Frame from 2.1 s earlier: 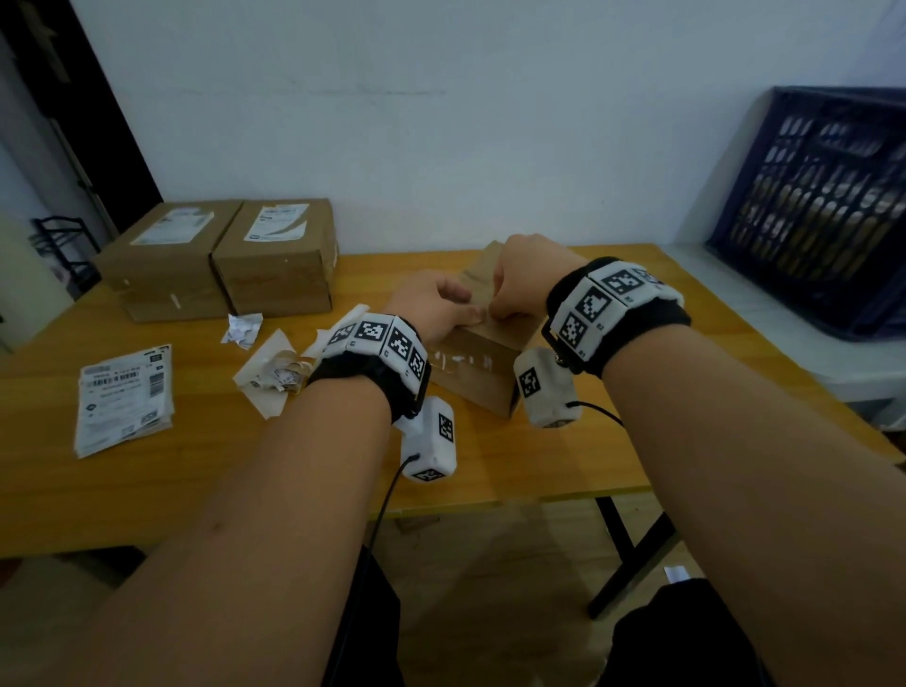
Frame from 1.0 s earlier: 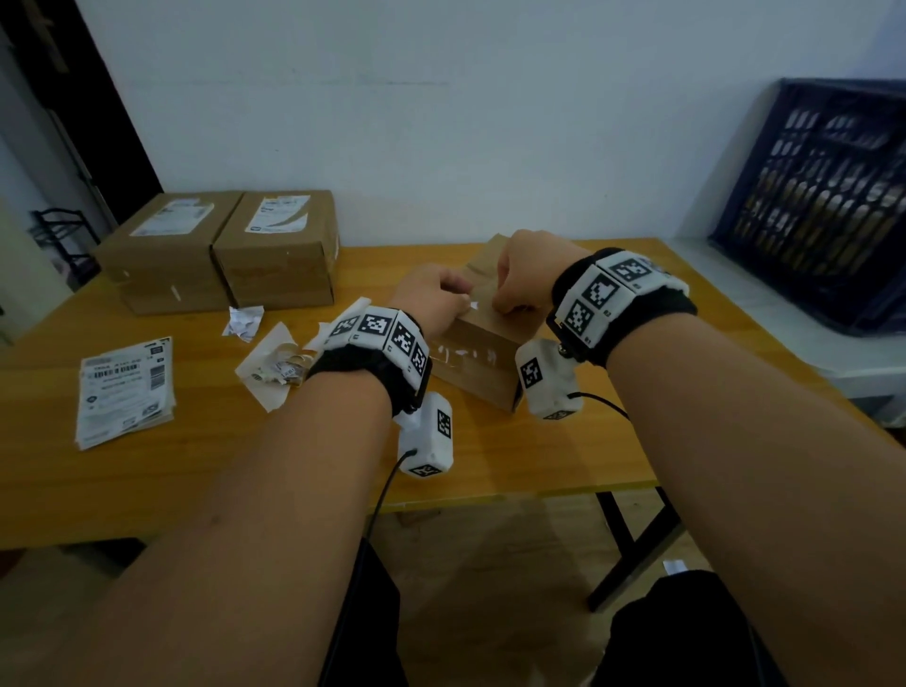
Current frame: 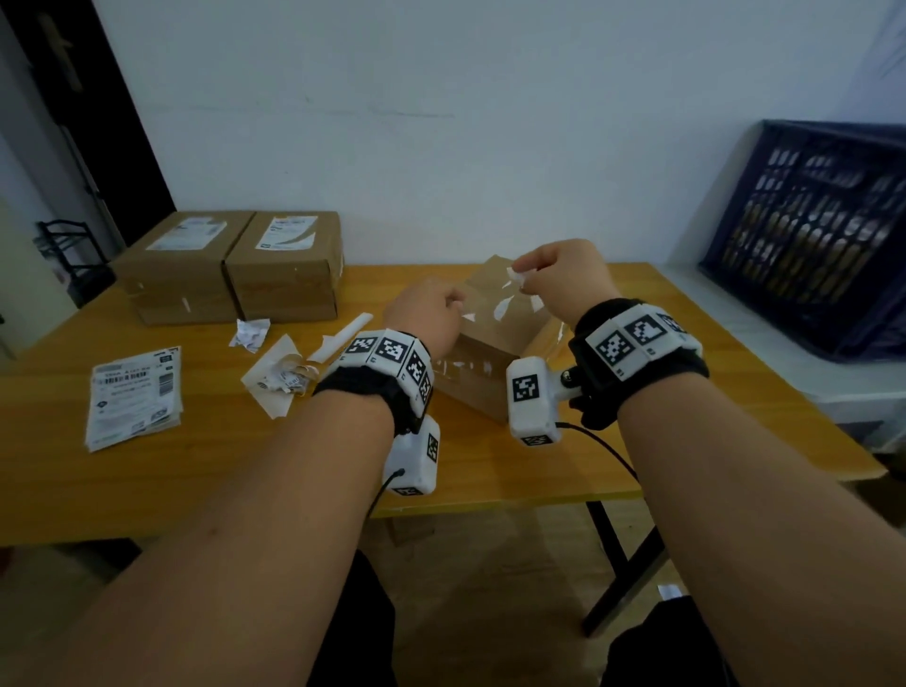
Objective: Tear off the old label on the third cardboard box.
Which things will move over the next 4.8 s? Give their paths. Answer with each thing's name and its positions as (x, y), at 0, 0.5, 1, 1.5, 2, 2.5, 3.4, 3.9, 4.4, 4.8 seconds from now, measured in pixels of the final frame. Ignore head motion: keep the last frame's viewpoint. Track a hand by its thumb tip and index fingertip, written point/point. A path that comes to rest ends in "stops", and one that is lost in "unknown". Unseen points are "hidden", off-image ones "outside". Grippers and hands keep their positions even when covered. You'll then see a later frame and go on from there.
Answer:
brown cardboard box: (498, 337) (496, 320) (496, 320) (496, 320) (496, 320) (496, 320) (496, 320) (496, 320) (508, 319) (479, 336)
small torn white label scrap: (515, 275) (328, 314) (277, 381) hidden hidden hidden hidden hidden hidden hidden
left hand: (456, 299)/(467, 300) (261, 333)/(281, 333) (242, 369)/(252, 368) (231, 346)/(239, 349) (318, 350)/(318, 336) (293, 335)/(295, 340) (247, 368)/(252, 364) (242, 347)/(246, 354) (335, 319)/(333, 323) (394, 304)/(415, 283)
right hand: (532, 279)/(514, 269) (342, 316)/(336, 318) (278, 374)/(289, 374) (353, 309)/(344, 320) (367, 314)/(338, 296) (330, 317)/(312, 295) (278, 372)/(305, 366) (346, 307)/(347, 315) (433, 326)/(451, 306) (487, 336)/(460, 328)

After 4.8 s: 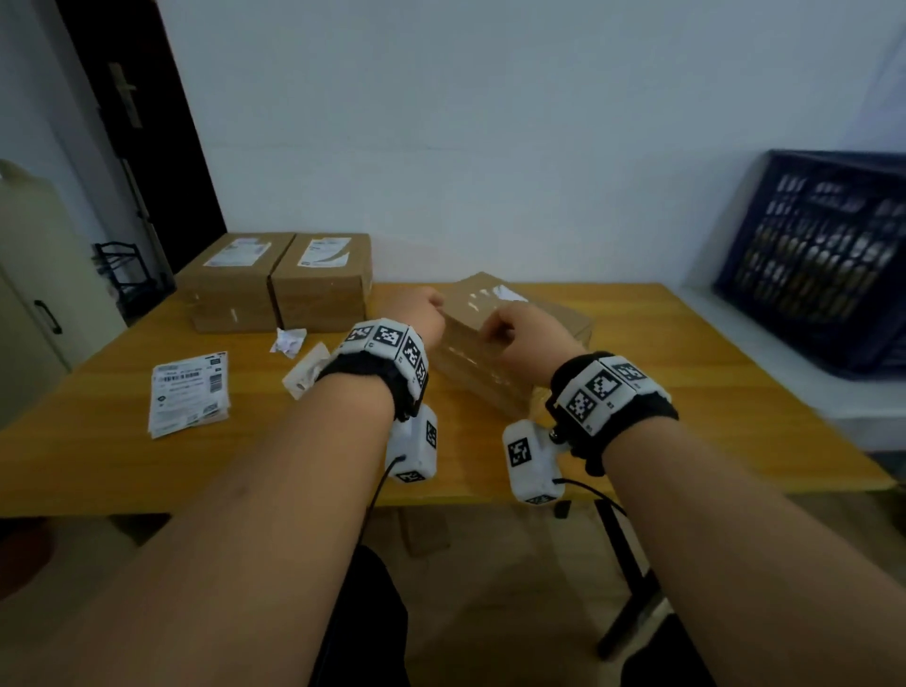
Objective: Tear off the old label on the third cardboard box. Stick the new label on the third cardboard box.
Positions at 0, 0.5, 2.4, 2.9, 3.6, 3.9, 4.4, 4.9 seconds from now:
white printed shipping label: (188, 392) (188, 392) (201, 391) (202, 345) (406, 251) (486, 294) (498, 307) (497, 308)
left hand: (422, 314)/(440, 297) (464, 314)/(474, 324) (160, 396)/(163, 401) (153, 380)/(158, 391) (385, 280)/(369, 256) (467, 308)/(475, 288) (505, 327)/(514, 331) (521, 334)/(518, 329)
right hand: (505, 345)/(481, 337) (546, 318)/(539, 322) (203, 392)/(231, 396) (215, 365)/(221, 381) (430, 292)/(432, 299) (504, 325)/(502, 328) (531, 349)/(528, 354) (533, 342)/(527, 350)

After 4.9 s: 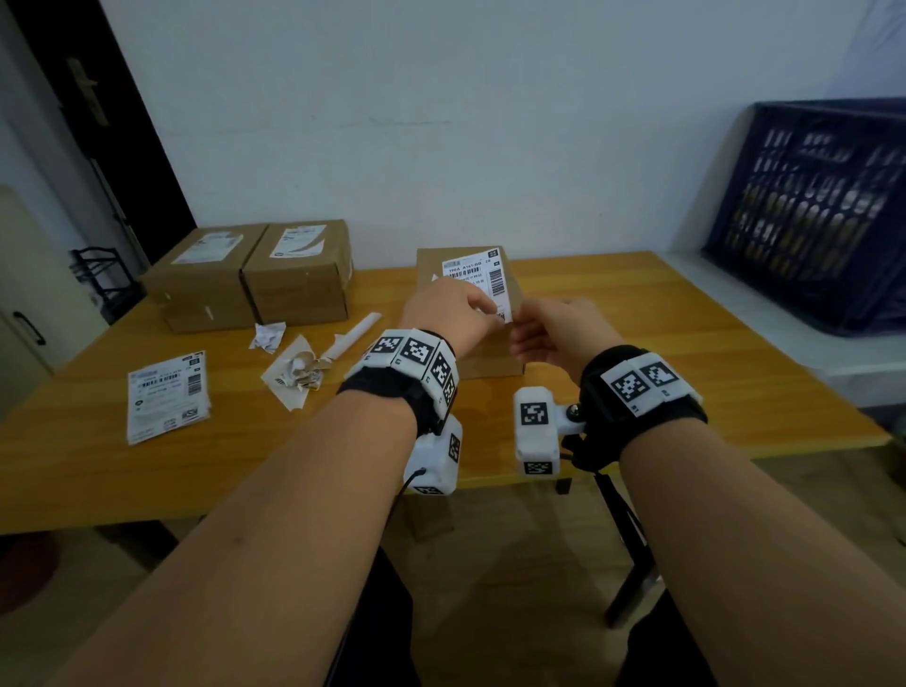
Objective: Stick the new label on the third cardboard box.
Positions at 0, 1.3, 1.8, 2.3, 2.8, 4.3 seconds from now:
white printed shipping label: (477, 286) (479, 286) (478, 286) (479, 286) (480, 285) (341, 282)
left hand: (501, 311)/(499, 307) (503, 311)/(503, 307) (504, 310)/(502, 305) (503, 312)/(503, 307) (506, 301)/(504, 307) (292, 257)/(299, 263)
right hand: (514, 318)/(508, 328) (509, 318)/(500, 323) (509, 315)/(500, 322) (509, 317)/(499, 319) (503, 311)/(496, 318) (409, 281)/(399, 275)

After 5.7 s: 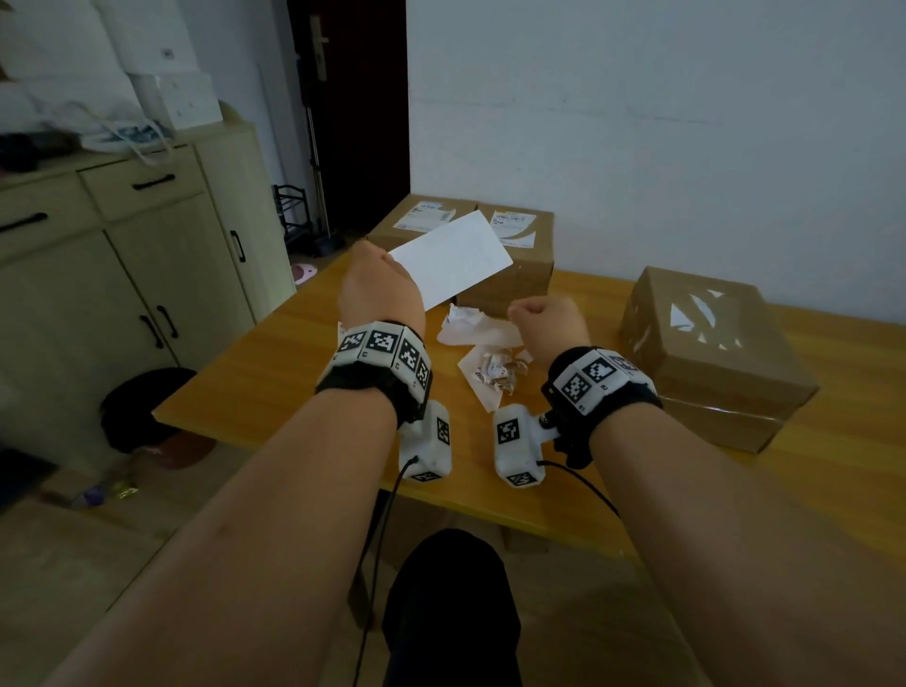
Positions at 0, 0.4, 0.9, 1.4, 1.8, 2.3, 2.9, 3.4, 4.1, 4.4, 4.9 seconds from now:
white printed shipping label: (449, 259) (507, 260) (672, 226) (803, 227) (777, 244) (722, 281) (713, 297) (715, 297) (713, 298) (704, 304) (701, 311)
left hand: (378, 252)/(380, 258) (441, 234)/(443, 246) (650, 239)/(637, 247) (766, 247)/(718, 265) (738, 270)/(732, 283) (698, 298)/(672, 308) (689, 310)/(666, 318) (687, 312)/(666, 312) (689, 315)/(660, 322) (691, 314)/(671, 301) (690, 307)/(692, 311)
right hand: (521, 308)/(509, 315) (548, 250)/(550, 273) (719, 197)/(685, 248) (839, 257)/(814, 274) (794, 293)/(795, 283) (744, 313)/(771, 285) (733, 322)/(751, 294) (730, 325)/(748, 299) (727, 331)/(753, 293) (726, 331)/(749, 295) (735, 326)/(750, 299)

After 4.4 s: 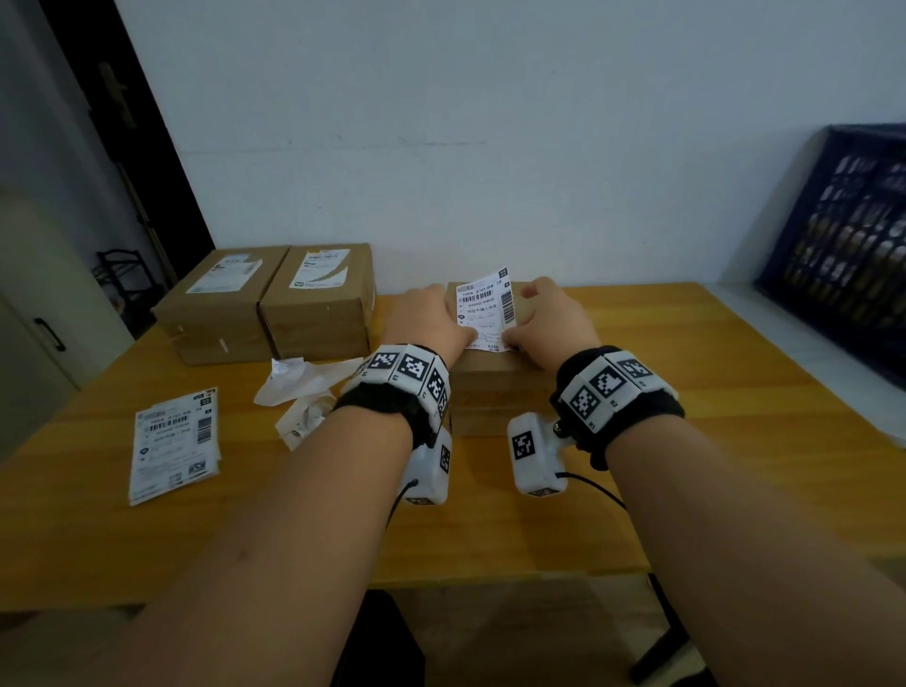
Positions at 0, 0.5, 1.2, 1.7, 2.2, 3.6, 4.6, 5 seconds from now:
left hand: (473, 324)/(454, 317) (470, 318)/(477, 321) (463, 312)/(475, 311) (456, 320)/(475, 307) (475, 323)/(476, 305) (487, 320)/(476, 304) (469, 317)/(473, 322) (472, 306)/(469, 313)
right hand: (508, 332)/(522, 294) (515, 326)/(524, 298) (520, 319)/(505, 322) (523, 319)/(508, 324) (507, 308)/(496, 301) (531, 334)/(505, 335) (516, 324)/(503, 307) (493, 310)/(510, 293)

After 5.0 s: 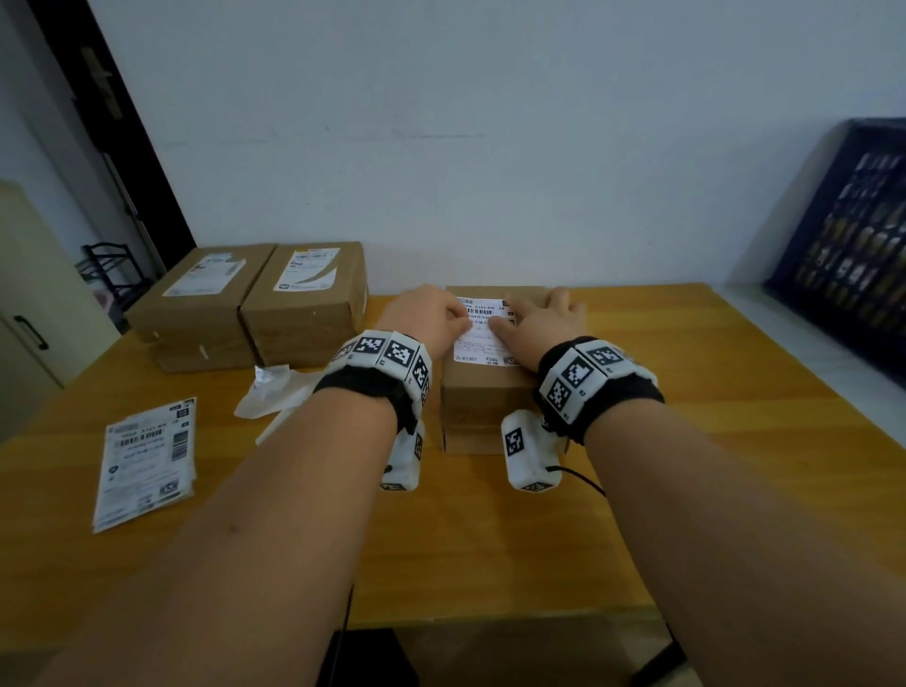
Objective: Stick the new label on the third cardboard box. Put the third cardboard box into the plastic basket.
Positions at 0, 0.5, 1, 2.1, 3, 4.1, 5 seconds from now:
brown cardboard box: (495, 371) (495, 371) (504, 382) (512, 330) (557, 286) outside outside
white printed shipping label: (483, 331) (483, 331) (501, 346) (495, 329) (554, 269) outside outside
left hand: (470, 314)/(466, 321) (465, 304)/(458, 283) (483, 334)/(464, 364) (486, 381)/(459, 311) (544, 266)/(522, 265) outside outside
right hand: (492, 318)/(510, 298) (506, 318)/(518, 295) (514, 341)/(540, 358) (516, 399)/(570, 293) (581, 292)/(593, 286) outside outside

